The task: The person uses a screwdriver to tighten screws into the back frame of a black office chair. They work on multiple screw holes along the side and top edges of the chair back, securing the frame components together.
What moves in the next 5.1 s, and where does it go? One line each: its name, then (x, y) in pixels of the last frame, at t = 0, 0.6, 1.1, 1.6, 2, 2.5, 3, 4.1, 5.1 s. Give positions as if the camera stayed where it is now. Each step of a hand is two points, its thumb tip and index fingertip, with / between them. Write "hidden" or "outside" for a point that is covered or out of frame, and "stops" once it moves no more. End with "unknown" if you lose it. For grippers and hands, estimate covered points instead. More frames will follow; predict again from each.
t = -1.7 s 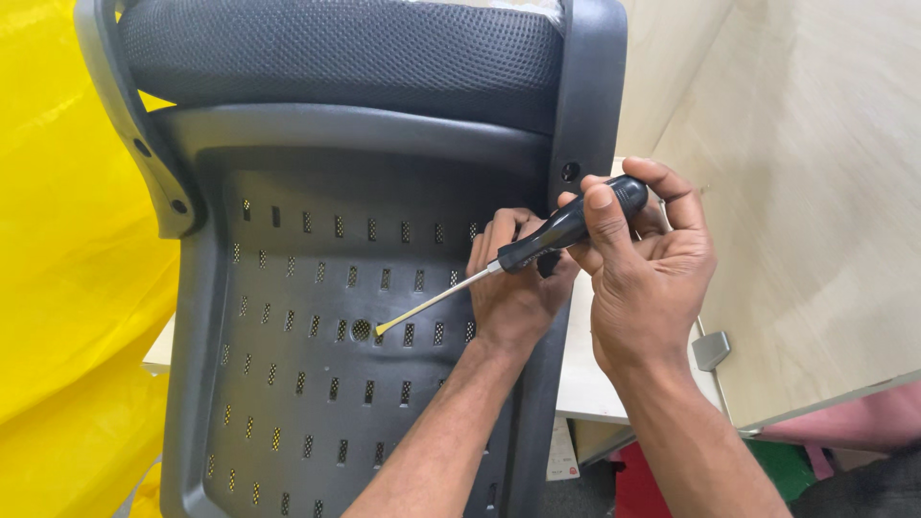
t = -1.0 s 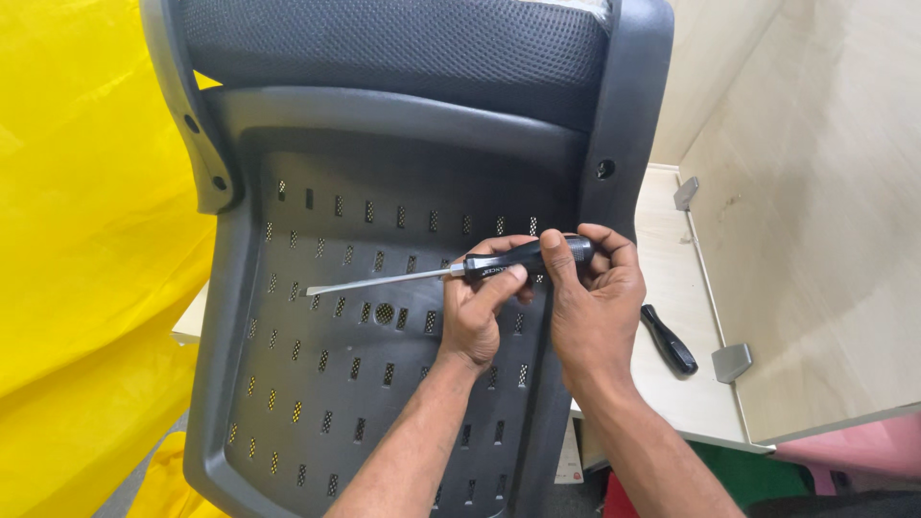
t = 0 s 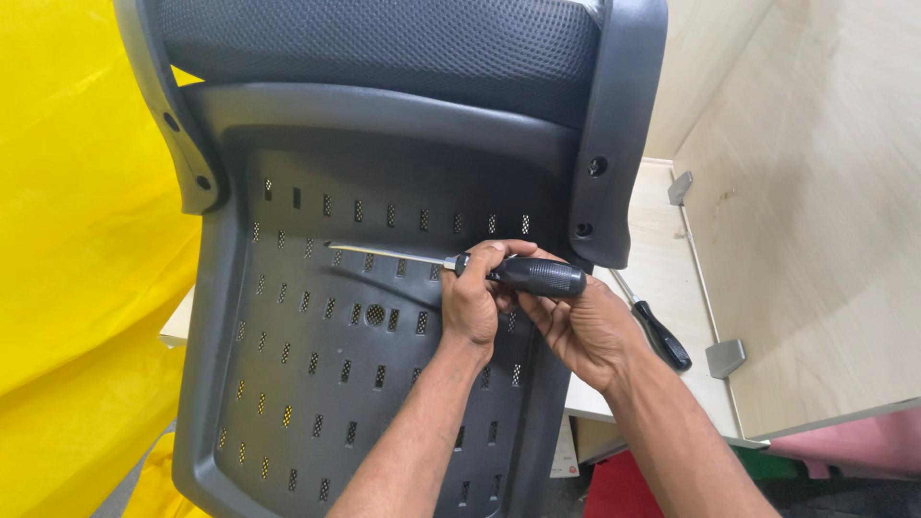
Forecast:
large black-handled flathead screwdriver: (466, 265) (486, 267) (535, 279) (634, 310) (613, 320) (585, 327) (591, 326) (592, 298) (529, 252)
small metal screw: hidden hidden hidden (643, 260) hidden hidden hidden hidden (629, 320)
left hand: (496, 249)/(531, 251) (518, 251)/(554, 257) (566, 248)/(601, 256) (681, 285)/(662, 260) (631, 291)/(627, 283) (596, 302)/(594, 297) (603, 303)/(602, 298) (624, 281)/(624, 264) (573, 199)/(555, 201)
right hand: (540, 263)/(525, 264) (555, 269)/(544, 269) (617, 266)/(600, 255) (659, 258)/(644, 259) (635, 303)/(628, 294) (615, 312)/(616, 314) (617, 313)/(622, 319) (635, 291)/(637, 253) (661, 165)/(638, 162)

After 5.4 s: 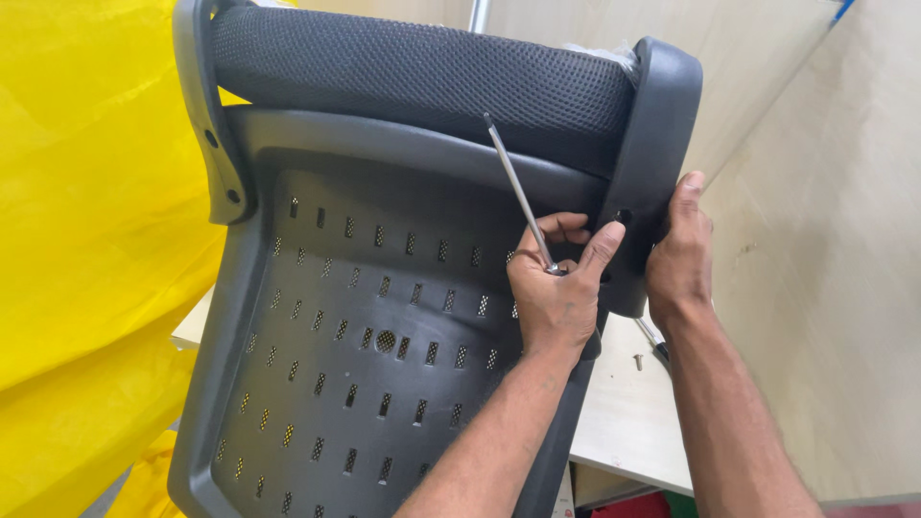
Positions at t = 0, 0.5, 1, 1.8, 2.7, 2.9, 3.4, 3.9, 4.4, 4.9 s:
large black-handled flathead screwdriver: (554, 269) (560, 262) (541, 257) (545, 253) (529, 269) (589, 330) (652, 379) (712, 389) (729, 359) (753, 355)
left hand: (617, 231)/(590, 227) (621, 229)/(585, 235) (588, 202)/(582, 245) (585, 197)/(588, 251) (551, 254)/(584, 272) (553, 264)/(575, 282) (625, 294)/(671, 324) (673, 302)/(693, 351) (695, 281)/(716, 319) (694, 262)/(716, 294)
right hand: (700, 180)/(637, 192) (691, 157)/(636, 154) (675, 179)/(617, 197) (680, 163)/(618, 181) (582, 266)/(592, 289) (599, 315)/(630, 334) (666, 395)/(658, 390) (725, 409)/(736, 421) (759, 363)/(758, 391) (822, 453)/(795, 348)

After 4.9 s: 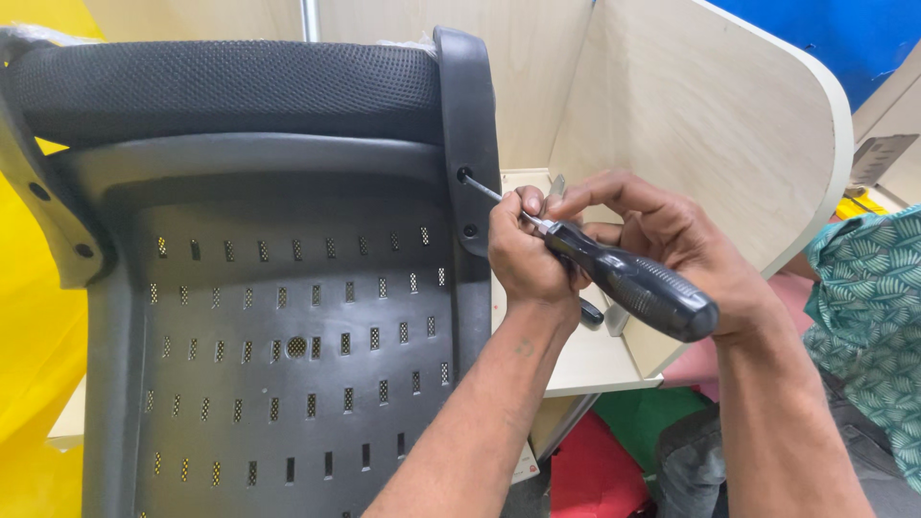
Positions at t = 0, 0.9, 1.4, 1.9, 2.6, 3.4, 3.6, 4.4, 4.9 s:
large black-handled flathead screwdriver: (558, 237) (554, 219) (556, 215) (544, 192) (544, 174) (537, 161) (544, 163) (550, 163) (554, 168)
left hand: (515, 191)/(534, 209) (520, 196)/(544, 197) (514, 186)/(541, 190) (496, 167)/(522, 184) (492, 163)/(511, 189) (483, 157)/(499, 179) (481, 156)/(498, 178) (483, 155)/(500, 168) (479, 157)/(502, 168)
right hand: (592, 271)/(567, 214) (569, 292)/(541, 232) (540, 268)/(527, 215) (531, 226)/(558, 174) (536, 197)/(557, 134) (514, 182)/(556, 134) (515, 188)/(551, 144) (510, 174)/(552, 151) (515, 173)/(565, 132)

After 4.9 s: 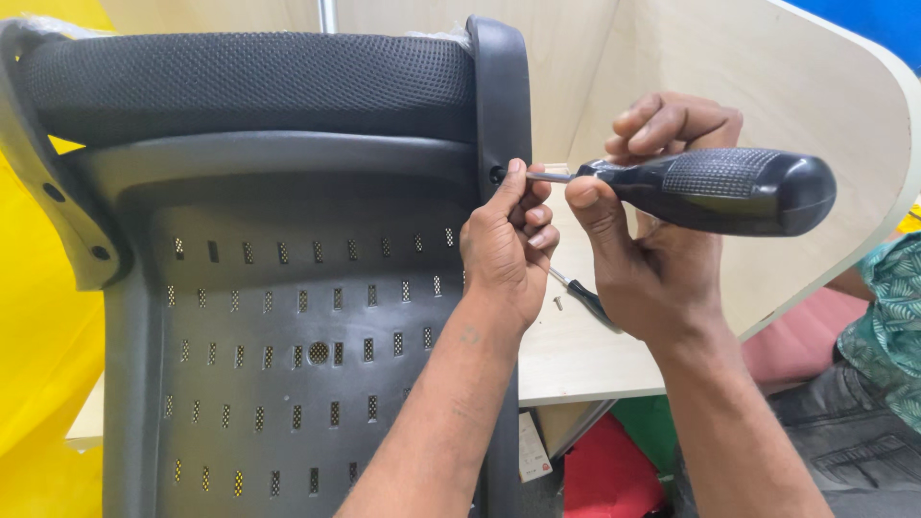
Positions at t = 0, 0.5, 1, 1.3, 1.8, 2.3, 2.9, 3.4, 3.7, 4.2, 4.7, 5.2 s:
large black-handled flathead screwdriver: (602, 176) (584, 165) (582, 176) (587, 164) (582, 168) (652, 163) (569, 240) (555, 213) (557, 213) (556, 215) (552, 220) (540, 225)
left hand: (512, 162)/(536, 174) (511, 163)/(521, 182) (508, 169)/(526, 176) (504, 167)/(516, 183) (506, 166)/(522, 174) (490, 184)/(498, 212) (471, 196)/(489, 210) (471, 187)/(488, 207) (474, 166)/(487, 231) (466, 163)/(499, 176) (479, 175)/(497, 178) (474, 173)/(496, 174)
right hand: (570, 184)/(626, 139) (561, 182)/(585, 143) (543, 188)/(582, 154) (565, 181)/(602, 130) (554, 179)/(594, 153) (674, 128)/(711, 107) (540, 202)/(539, 194) (515, 173)/(529, 198) (516, 177)/(531, 192) (514, 177)/(526, 191) (507, 177)/(524, 194) (494, 188)/(529, 185)

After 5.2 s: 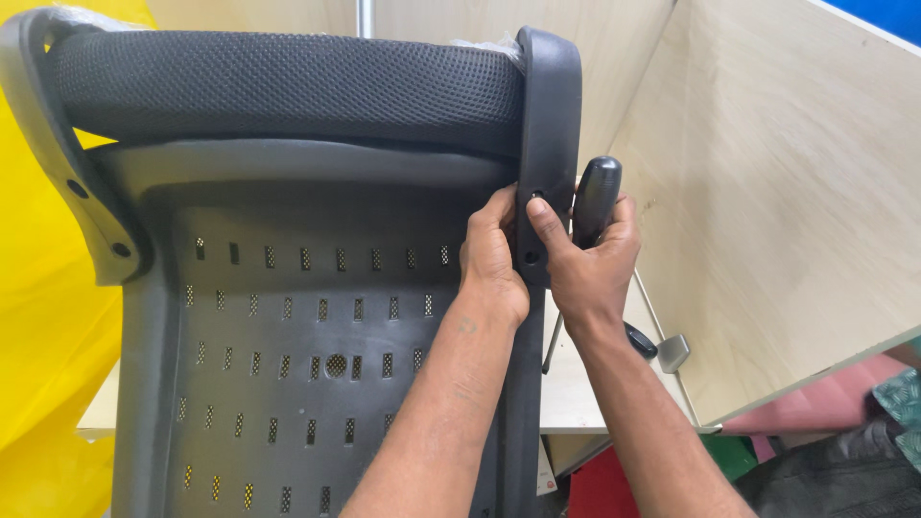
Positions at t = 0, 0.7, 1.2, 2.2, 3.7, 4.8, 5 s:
large black-handled flathead screwdriver: (581, 248) (576, 250) (574, 251) (594, 257) (569, 259) (633, 249) (645, 250)
small metal screw: hidden hidden hidden (552, 200) (528, 215) (603, 209) (611, 214)
left hand: (512, 183)/(536, 186) (507, 182)/(544, 204) (525, 188)/(550, 206) (553, 201)/(547, 200) (510, 206)/(528, 230) (608, 238)/(606, 211) (626, 242)/(615, 217)
right hand: (534, 203)/(572, 202) (533, 198)/(535, 218) (539, 194)/(543, 218) (569, 204)/(571, 203) (545, 204)/(539, 207) (609, 213)/(599, 214) (619, 217)/(610, 219)

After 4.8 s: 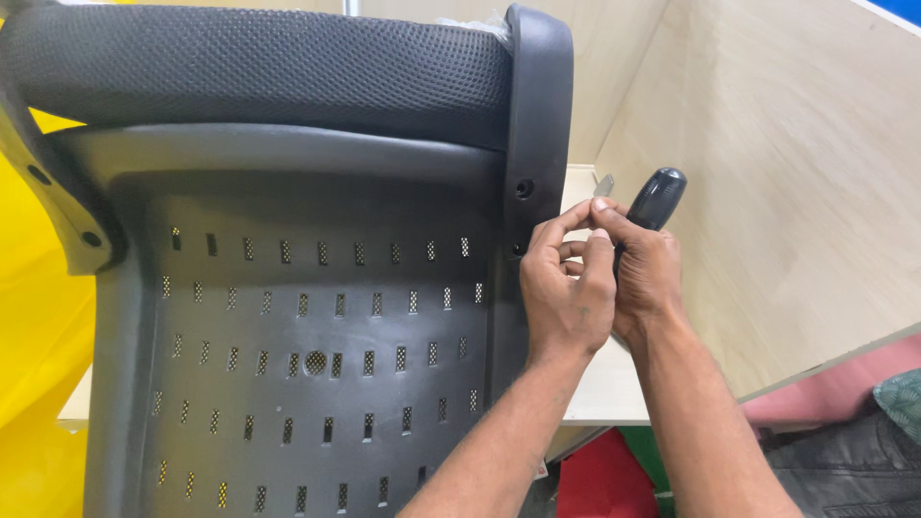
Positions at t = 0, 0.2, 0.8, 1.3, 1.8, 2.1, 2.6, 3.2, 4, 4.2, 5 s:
large black-handled flathead screwdriver: (626, 245) (639, 246) (632, 262) (587, 347) (583, 353) (589, 352) (593, 355) (580, 365) (603, 291) (559, 287) (367, 283)
small metal screw: (594, 203) (603, 207) (599, 248) hidden hidden hidden hidden (570, 323) stops
left hand: (599, 234)/(598, 205) (618, 238)/(608, 211) (607, 273)/(600, 245) (562, 318)/(579, 317) (557, 324)/(549, 319) (559, 322)/(565, 323) (567, 331)/(576, 342) (560, 328)/(572, 337) (565, 300)/(585, 289) (518, 297)/(543, 295) (345, 277)/(385, 280)
right hand: (602, 207)/(592, 208) (613, 211)/(604, 213) (601, 259)/(592, 249) (575, 324)/(565, 321) (571, 328)/(562, 322) (582, 322)/(573, 318) (587, 321)/(584, 332) (571, 334)/(564, 336) (586, 264)/(584, 268) (537, 251)/(541, 257) (328, 257)/(337, 251)

